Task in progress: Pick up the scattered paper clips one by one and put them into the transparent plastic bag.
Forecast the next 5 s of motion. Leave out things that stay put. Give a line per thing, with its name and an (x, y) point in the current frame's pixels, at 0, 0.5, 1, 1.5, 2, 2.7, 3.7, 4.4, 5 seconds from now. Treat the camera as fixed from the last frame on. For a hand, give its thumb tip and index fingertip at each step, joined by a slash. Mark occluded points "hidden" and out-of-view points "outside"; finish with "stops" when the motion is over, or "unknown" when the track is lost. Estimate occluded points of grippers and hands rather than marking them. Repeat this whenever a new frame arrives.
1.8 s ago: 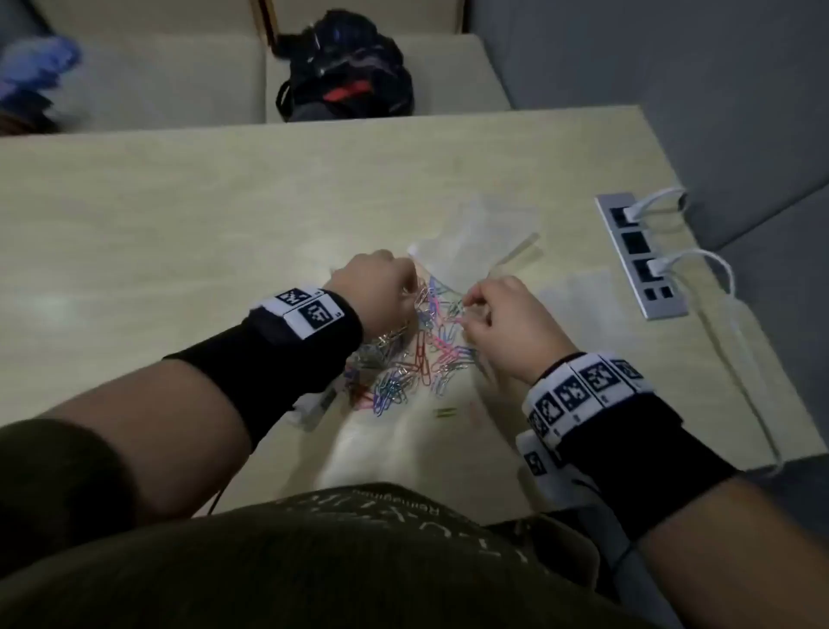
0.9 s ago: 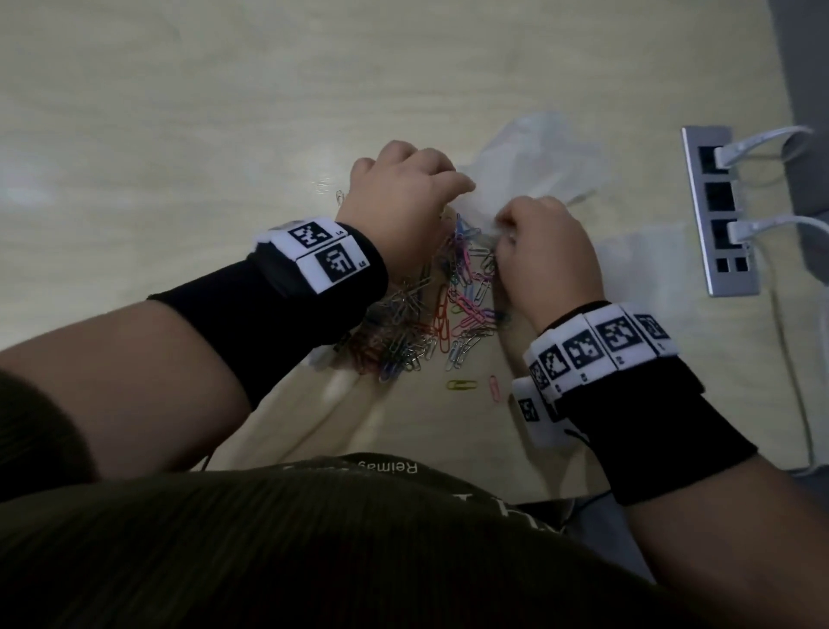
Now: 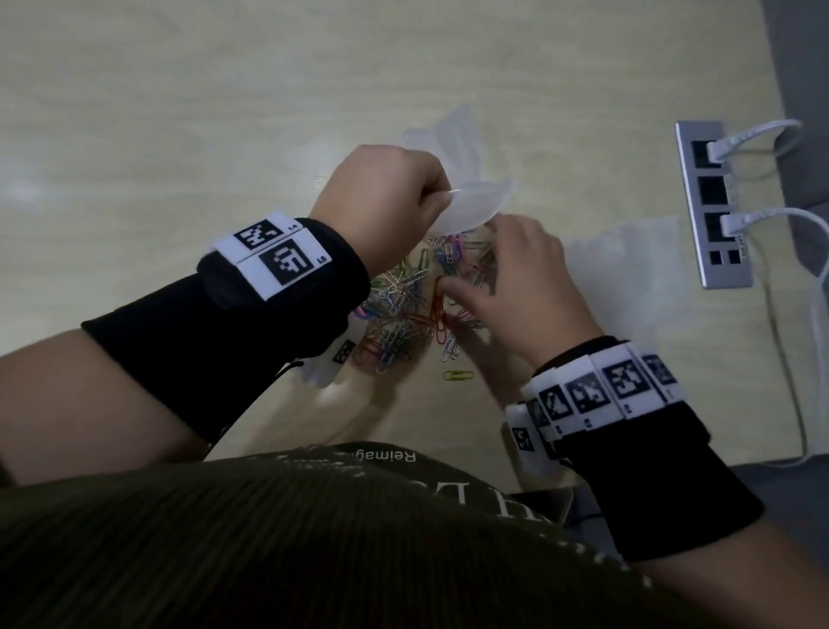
transparent plastic bag: (456, 175) (455, 186) (455, 190) (458, 213) (440, 204) (437, 212) (420, 203) (402, 184) (398, 194)
bunch of pink and blue paper clips: hidden (475, 275) (503, 225) hidden hidden hidden hidden hidden hidden
bunch of pink and silver paper clips: hidden hidden hidden hidden (477, 323) (467, 302) (466, 260) hidden hidden
left hand: (450, 184)/(443, 193) (452, 197)/(448, 212) (454, 214)/(451, 228) (456, 221)/(456, 234) (432, 210)/(430, 227) (433, 224)/(432, 242) (444, 236)/(445, 251) (401, 200)/(400, 209) (403, 213)/(402, 227)
right hand: (442, 276)/(484, 219) (485, 275)/(481, 269) (500, 229)/(501, 227) (491, 264)/(480, 231) (463, 359)/(512, 299) (477, 304)/(474, 292) (474, 264)/(472, 236) (439, 314)/(437, 276) (436, 319)/(439, 284)

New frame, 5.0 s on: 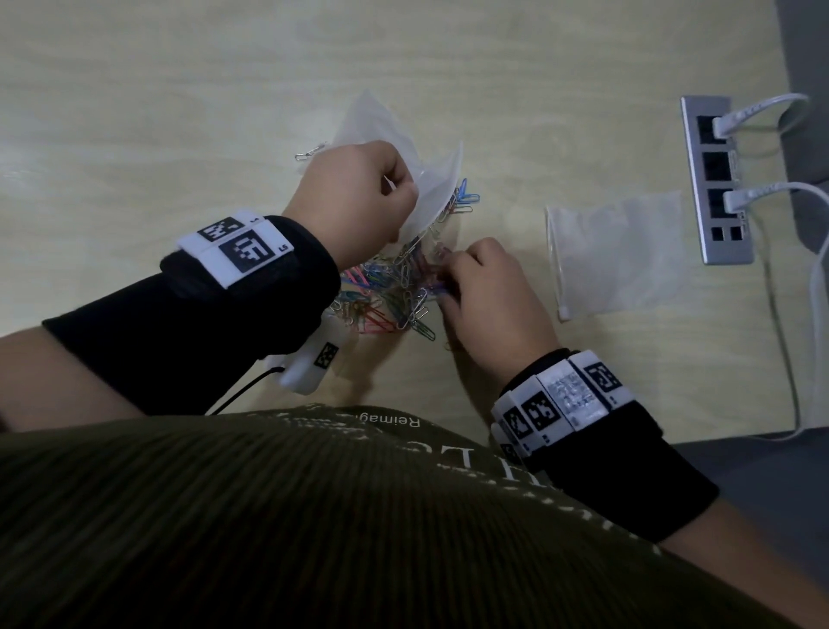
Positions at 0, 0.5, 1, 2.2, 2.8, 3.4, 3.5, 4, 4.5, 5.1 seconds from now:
transparent plastic bag: (404, 158) (408, 161) (399, 166) (399, 165) (422, 178) (397, 178) (396, 180) (413, 187) (419, 190) (428, 186)
bunch of blue and pink paper clips: (440, 278) (478, 227) (457, 213) hidden hidden hidden hidden hidden hidden hidden
bunch of mixed-color paper clips: hidden hidden hidden (461, 249) (481, 200) (452, 216) (444, 217) hidden hidden hidden
bunch of blue, pink and white paper clips: hidden hidden hidden hidden hidden hidden hidden (463, 235) (462, 255) (451, 213)
left hand: (409, 178)/(407, 193) (417, 185)/(416, 204) (425, 197)/(427, 212) (398, 168)/(395, 187) (420, 184)/(419, 202) (423, 198)/(423, 217) (418, 196)/(419, 214) (404, 187)/(405, 204) (412, 184)/(411, 204) (426, 186)/(425, 204)
right hand: (439, 289)/(443, 255) (469, 242)/(473, 235) (462, 245)/(438, 238) (471, 246)/(465, 237) (467, 217)/(470, 219) (463, 221)/(446, 227) (464, 222)/(432, 205) (491, 211)/(485, 183) (477, 253)/(469, 244) (457, 214)/(445, 207)

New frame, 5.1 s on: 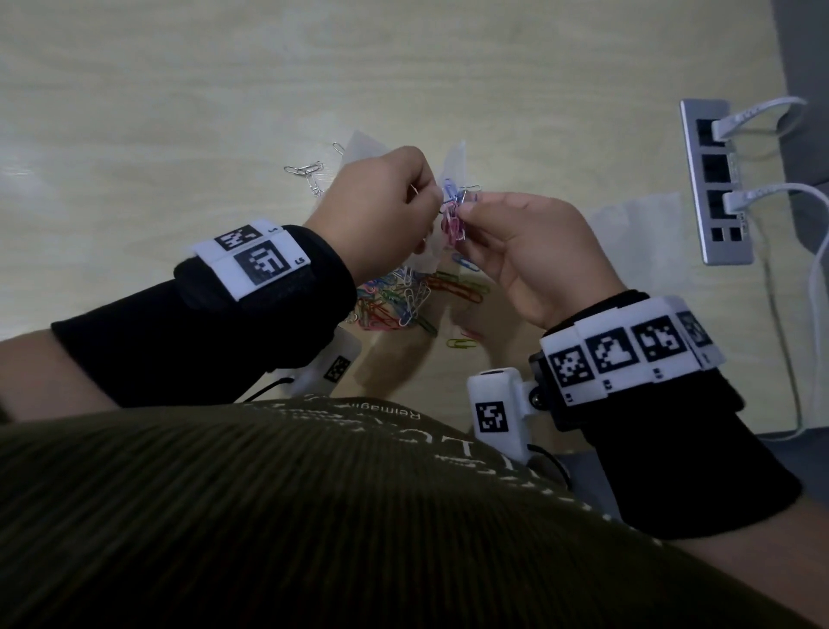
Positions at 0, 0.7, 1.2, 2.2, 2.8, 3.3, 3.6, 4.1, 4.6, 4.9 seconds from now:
transparent plastic bag: (433, 184) (426, 188) (425, 187) (437, 211) (430, 203) (430, 202) (435, 211) (432, 216) (429, 211) (417, 203)
bunch of pink and yellow paper clips: hidden hidden hidden (463, 284) (443, 279) (465, 270) (477, 208) (442, 229) hidden hidden
left hand: (430, 183)/(429, 202) (410, 176)/(411, 194) (405, 180)/(404, 197) (417, 208)/(414, 224) (406, 197)/(402, 215) (409, 193)/(408, 215) (422, 207)/(422, 228) (419, 204)/(420, 222) (410, 196)/(409, 214) (396, 187)/(393, 203)
right hand: (460, 211)/(449, 204) (483, 183)/(461, 170) (449, 249)/(434, 226) (471, 341)/(496, 306) (451, 288)/(444, 264) (474, 269)/(470, 261) (468, 219)/(472, 215) (461, 234)/(446, 223) (465, 244)/(450, 196) (441, 270)/(471, 250)

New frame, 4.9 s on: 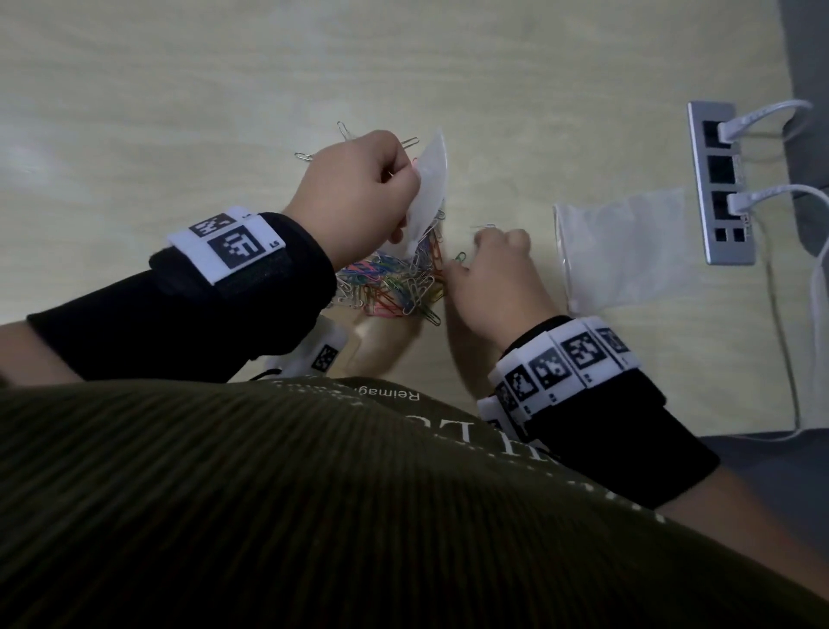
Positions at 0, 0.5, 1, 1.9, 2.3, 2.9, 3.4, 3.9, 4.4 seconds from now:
transparent plastic bag: (426, 189) (425, 188) (429, 197) (437, 197) (444, 198) (442, 197) (439, 199) (429, 192) (429, 195)
large bunch of colored paper clips: hidden (438, 263) (472, 223) (472, 200) (453, 223) hidden hidden hidden hidden
left hand: (407, 173)/(403, 189) (406, 171)/(404, 192) (414, 181)/(410, 200) (422, 187)/(418, 206) (430, 192)/(430, 209) (428, 180)/(431, 199) (421, 175)/(418, 192) (406, 168)/(404, 191) (407, 172)/(402, 192)
right hand: (447, 259)/(477, 242) (455, 263)/(447, 258) (480, 221)/(483, 202) (492, 175)/(487, 170) (466, 225)/(442, 207) (476, 205)/(460, 178) (464, 249)/(472, 195) (434, 283)/(440, 260) (473, 256)/(471, 254)

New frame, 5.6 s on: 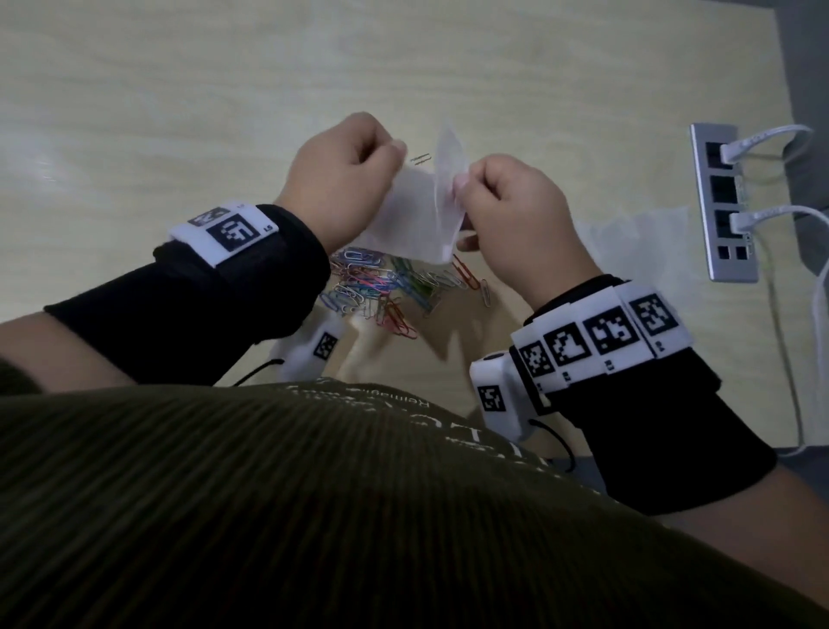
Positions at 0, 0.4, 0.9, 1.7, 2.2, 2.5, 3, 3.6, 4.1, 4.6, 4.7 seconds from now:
transparent plastic bag: (417, 208) (464, 130) (544, 103) (546, 115) (560, 98) (554, 110) (552, 55) (451, 105) (468, 152) (437, 146) (441, 152)
left hand: (397, 143)/(398, 163) (370, 176)/(362, 167) (375, 145)/(371, 134) (446, 237)/(452, 225) (432, 191)/(445, 164) (427, 240)/(447, 236) (445, 221)/(451, 195) (381, 196)/(393, 196) (469, 183)/(436, 178) (408, 159)/(404, 175) (414, 163)/(410, 179)
right hand: (459, 175)/(458, 209) (513, 106)/(492, 129) (592, 90)/(565, 103) (595, 96)/(569, 112) (617, 76)/(588, 86) (601, 90)/(574, 100) (610, 48)/(583, 64) (507, 97)/(482, 113) (477, 181)/(456, 188) (430, 222)/(430, 201) (403, 260)/(422, 212)

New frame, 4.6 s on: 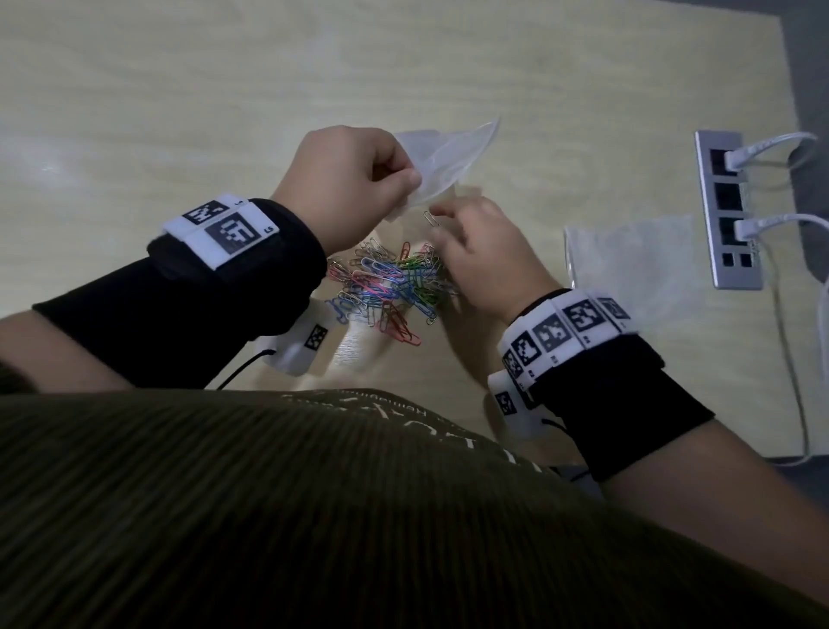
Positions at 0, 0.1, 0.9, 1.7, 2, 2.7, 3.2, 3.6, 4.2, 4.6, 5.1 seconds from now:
transparent plastic bag: (440, 156) (445, 161) (461, 177) (447, 188) (445, 185) (432, 179) (429, 179) (427, 181) (427, 180) (414, 177) (418, 180)
bunch of green and blue paper clips: hidden hidden (487, 248) (483, 230) (467, 233) (448, 203) hidden hidden hidden hidden hidden
bunch of red, blue and white paper clips: hidden hidden hidden hidden hidden (458, 273) (444, 280) (481, 219) hidden hidden hidden
bunch of green and yellow paper clips: hidden hidden hidden hidden hidden hidden hidden hidden hidden (408, 282) (432, 280)
left hand: (412, 168)/(408, 184) (418, 172)/(414, 188) (436, 194)/(429, 210) (458, 212)/(448, 225) (452, 206)/(445, 219) (411, 184)/(410, 199) (422, 202)/(416, 212) (430, 209)/(423, 221) (401, 180)/(398, 193) (386, 176)/(381, 187) (393, 184)/(390, 197)
right hand: (434, 230)/(433, 208) (407, 267)/(425, 219) (487, 238)/(490, 223) (485, 228)/(478, 217) (495, 228)/(478, 201) (442, 295)/(468, 261) (454, 278)/(452, 273) (474, 204)/(488, 212) (486, 202)/(474, 189) (388, 299)/(406, 260) (448, 271)/(442, 269)

